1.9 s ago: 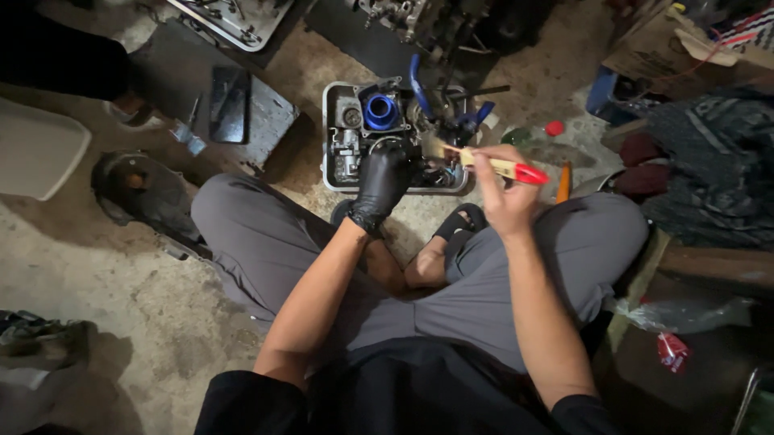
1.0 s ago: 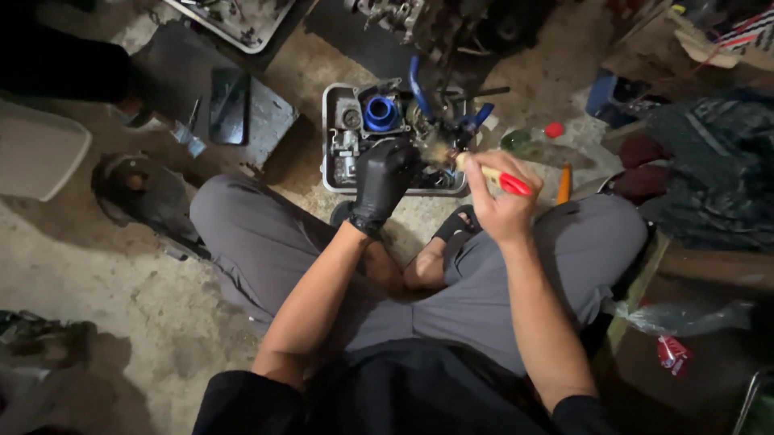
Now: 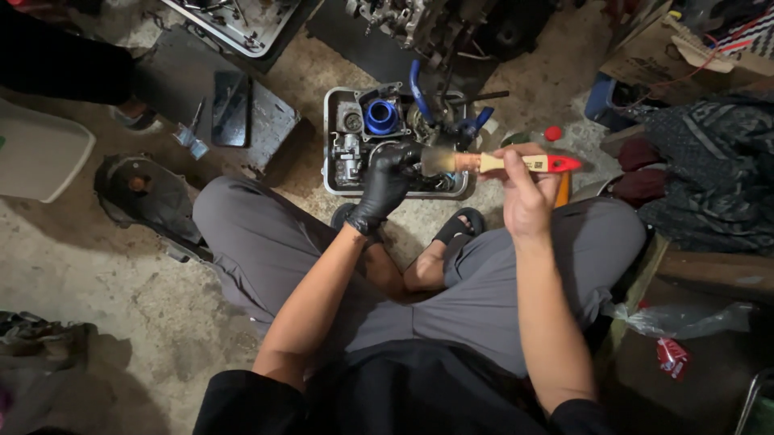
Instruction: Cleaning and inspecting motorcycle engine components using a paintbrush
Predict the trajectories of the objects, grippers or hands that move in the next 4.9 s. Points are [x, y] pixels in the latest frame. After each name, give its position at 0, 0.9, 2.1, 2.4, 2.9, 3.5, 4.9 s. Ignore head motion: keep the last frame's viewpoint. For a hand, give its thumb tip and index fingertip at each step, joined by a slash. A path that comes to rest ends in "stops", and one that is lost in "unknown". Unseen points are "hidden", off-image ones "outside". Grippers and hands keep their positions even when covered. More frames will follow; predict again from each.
wooden paintbrush with red tip: [498, 162] [501, 154] [484, 180] [487, 188] [487, 177] [500, 157] [515, 162]
small dark metal engine part: [417, 162] [419, 147] [428, 151] [428, 155] [428, 153] [424, 145] hidden
left hand: [427, 165]/[433, 156] [423, 147]/[426, 149] [429, 164]/[435, 151] [416, 168]/[426, 160] [415, 167]/[423, 157] [429, 159]/[430, 153] [390, 160]/[385, 161]
right hand: [509, 150]/[503, 153] [499, 149]/[496, 151] [470, 182]/[473, 185] [472, 185]/[478, 189] [477, 175]/[479, 178] [491, 158]/[488, 160] [515, 149]/[511, 160]

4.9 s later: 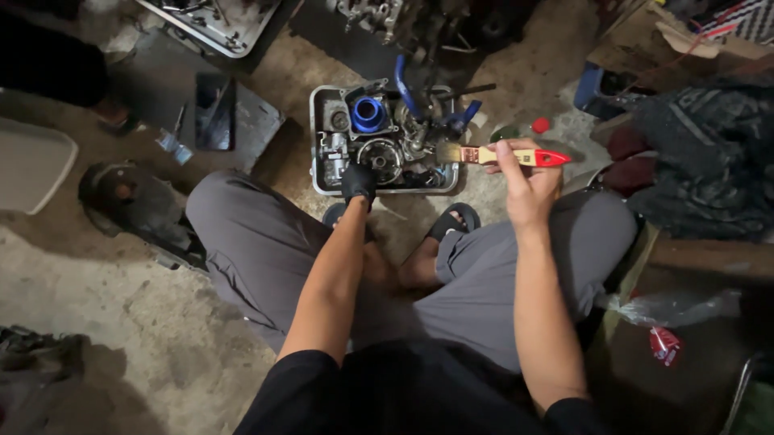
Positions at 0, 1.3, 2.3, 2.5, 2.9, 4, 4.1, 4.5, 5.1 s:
wooden paintbrush with red tip: [501, 156] [500, 156] [481, 153] [471, 147] [456, 138] [457, 147] [461, 132] [495, 57] [460, 79]
round toothed metal sprocket: [339, 120] [339, 120] [339, 120] [339, 120] [335, 112] [325, 89] [342, 81] [385, 60] [405, 63]
left hand: [379, 156]/[374, 157] [364, 175]/[363, 173] [314, 180]/[315, 181] [321, 173]/[316, 174] [341, 111]/[337, 115] [326, 92]/[316, 91] [339, 80]/[339, 77] [384, 64]/[382, 54] [383, 54]/[402, 52]
right hand: [500, 143]/[497, 153] [495, 143]/[493, 152] [467, 143]/[465, 150] [458, 139]/[459, 145] [444, 131]/[444, 137] [435, 148]/[441, 150] [443, 126]/[450, 133] [507, 39]/[499, 48] [451, 67]/[452, 74]

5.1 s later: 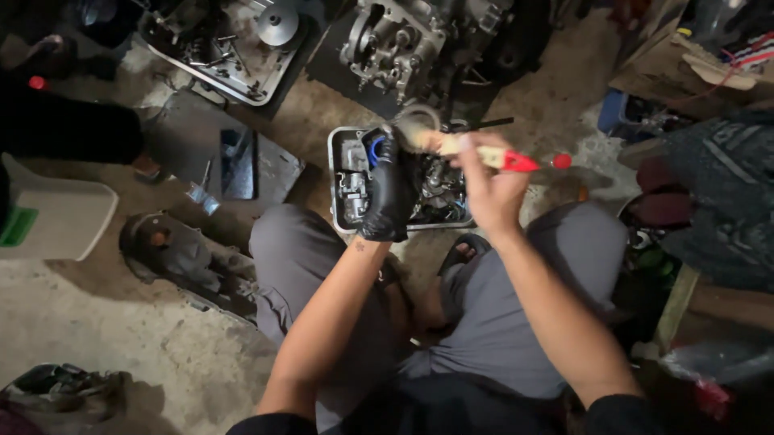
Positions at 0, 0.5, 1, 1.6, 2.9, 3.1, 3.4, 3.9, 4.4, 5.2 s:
wooden paintbrush with red tip: [472, 150] [465, 172] [488, 167] [457, 191] [446, 203] [488, 167] [419, 205] [447, 202] [468, 183] [449, 193]
round toothed metal sprocket: [417, 126] [414, 133] [433, 137] [420, 130] [398, 143] [378, 142] [385, 145] [383, 154] [390, 159] [382, 158]
left hand: [395, 118]/[414, 112] [395, 126]/[411, 126] [416, 121]/[431, 117] [405, 119]/[419, 106] [374, 123]/[387, 123] [368, 122]/[384, 125] [367, 130]/[402, 132] [365, 127]/[387, 129] [359, 118]/[408, 125] [360, 127]/[399, 130]
right hand: [462, 140]/[463, 144] [450, 164]/[448, 172] [470, 158]/[470, 162] [431, 181]/[429, 183] [419, 204]/[417, 206] [486, 168]/[480, 167] [407, 207]/[401, 205] [433, 197]/[432, 201] [457, 177]/[452, 183] [437, 183]/[438, 192]

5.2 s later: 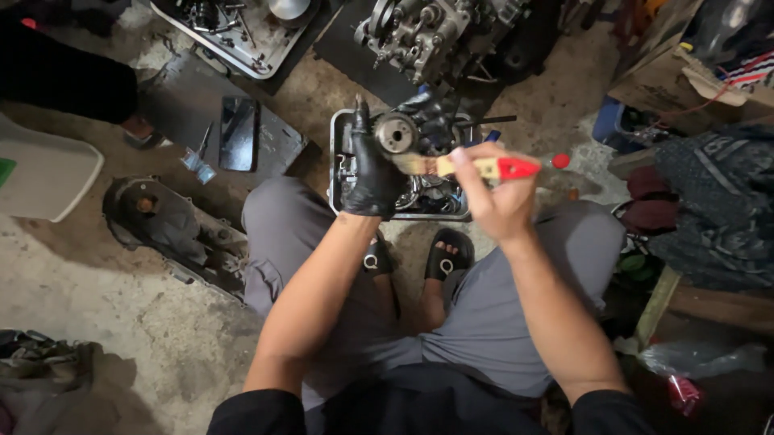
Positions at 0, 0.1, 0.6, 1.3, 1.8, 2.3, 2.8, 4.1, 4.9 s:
wooden paintbrush with red tip: [467, 167] [489, 150] [465, 182] [435, 194] [470, 156] [447, 167] [435, 178] [476, 168] [463, 178]
round toothed metal sprocket: [395, 134] [397, 135] [395, 139] [382, 141] [349, 131] [418, 121] [403, 118] [409, 141] [410, 142]
left hand: [377, 99]/[414, 108] [382, 93]/[423, 103] [368, 94]/[410, 110] [375, 107]/[386, 96] [340, 118]/[348, 119] [391, 96]/[412, 101] [405, 112]/[403, 93] [384, 104]/[429, 90] [392, 107]/[434, 100]
right hand: [456, 155]/[455, 166] [480, 138]/[470, 146] [452, 177]/[449, 184] [416, 192]/[414, 202] [455, 148]/[456, 154] [426, 161]/[428, 167] [418, 177]/[417, 177] [470, 161]/[464, 163] [452, 171]/[448, 173]

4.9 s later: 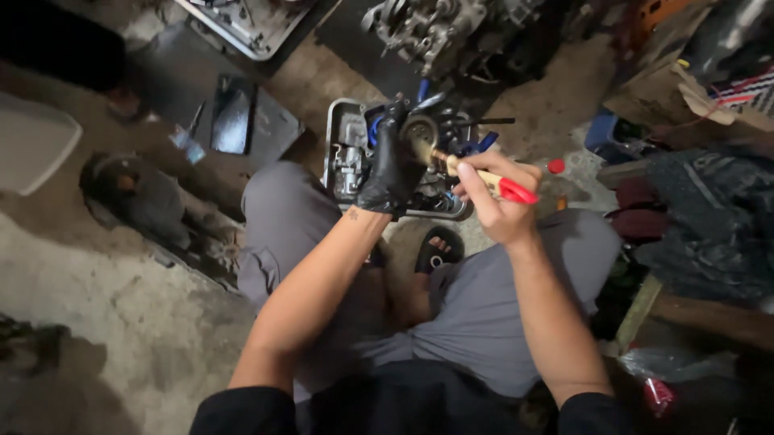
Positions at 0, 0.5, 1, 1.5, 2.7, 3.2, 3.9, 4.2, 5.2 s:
wooden paintbrush with red tip: [474, 174] [487, 172] [492, 167] [528, 159] [532, 133] [536, 84] [497, 92] [468, 118] [505, 123]
round toothed metal sprocket: [418, 134] [426, 141] [428, 143] [415, 148] hidden [408, 101] [339, 85] [349, 115] hidden
left hand: [404, 96]/[446, 93] [419, 98]/[447, 100] [426, 111]/[438, 105] [421, 121]/[421, 108] [432, 109]/[449, 93] [410, 101]/[416, 93] [341, 74]/[328, 75] [346, 108]/[341, 113] [348, 128]/[344, 130]
right hand: [463, 165]/[458, 168] [492, 152]/[468, 166] [495, 149]/[470, 160] [547, 137]/[515, 143] [549, 116]/[534, 127] [536, 86]/[536, 74] [494, 102]/[488, 92] [476, 114]/[464, 121] [514, 114]/[501, 116]

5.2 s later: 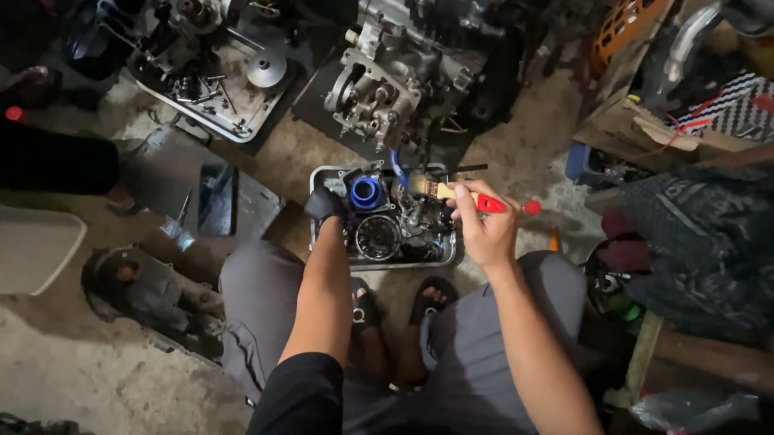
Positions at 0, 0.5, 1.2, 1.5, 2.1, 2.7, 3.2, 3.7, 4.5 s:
wooden paintbrush with red tip: [455, 195] [442, 153] [402, 197] [387, 191] [467, 108] [452, 136] [449, 133] [454, 150] [409, 59]
left hand: [332, 192]/[328, 194] [337, 190]/[336, 194] [347, 122]/[342, 120] [326, 112]/[321, 92] [352, 128]/[347, 119] [388, 163]/[375, 128] [400, 183]/[394, 163] [404, 193]/[392, 178] [366, 96]/[373, 82]
right hand: [461, 187]/[450, 188] [448, 168]/[444, 154] [392, 197]/[388, 192] [379, 192]/[382, 198] [456, 117]/[446, 115] [455, 129]/[451, 136] [446, 138]/[444, 133] [452, 144]/[446, 142] [405, 57]/[403, 51]

